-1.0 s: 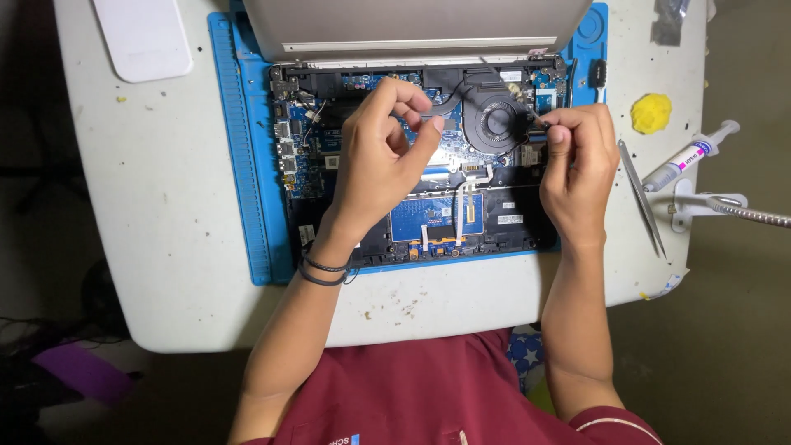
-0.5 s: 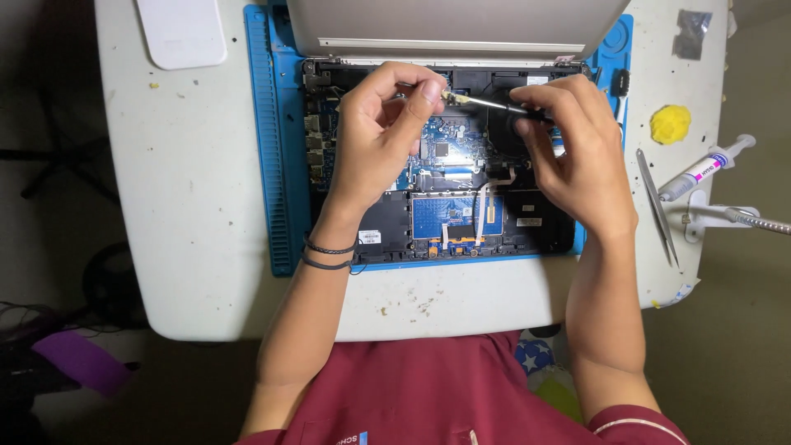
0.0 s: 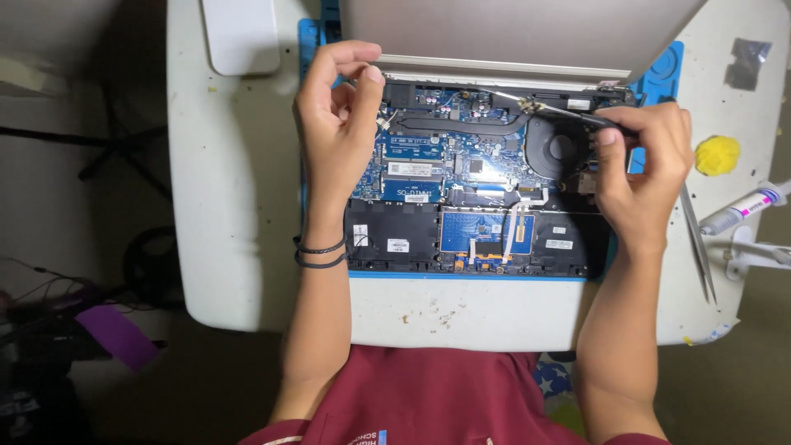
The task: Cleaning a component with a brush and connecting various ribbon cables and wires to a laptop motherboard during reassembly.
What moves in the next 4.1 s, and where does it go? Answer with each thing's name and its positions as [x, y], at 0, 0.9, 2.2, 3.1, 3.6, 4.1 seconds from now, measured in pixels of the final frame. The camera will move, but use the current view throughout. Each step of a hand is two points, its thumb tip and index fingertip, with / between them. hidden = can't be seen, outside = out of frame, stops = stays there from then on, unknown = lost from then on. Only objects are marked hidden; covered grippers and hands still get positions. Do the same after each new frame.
black-handled precision screwdriver: [554, 111] [566, 104] [543, 138] [562, 124] [547, 126] [557, 122]
left hand: [371, 70]/[377, 57] [411, 106]/[419, 96] [499, 138]/[503, 129] [373, 111]/[395, 103] [359, 130]/[363, 126] [362, 118]/[375, 108]
right hand: [610, 124]/[600, 123] [623, 120]/[617, 119] [584, 141]/[580, 134] [620, 132]/[608, 129] [600, 133]/[589, 130] [605, 134]/[599, 128]

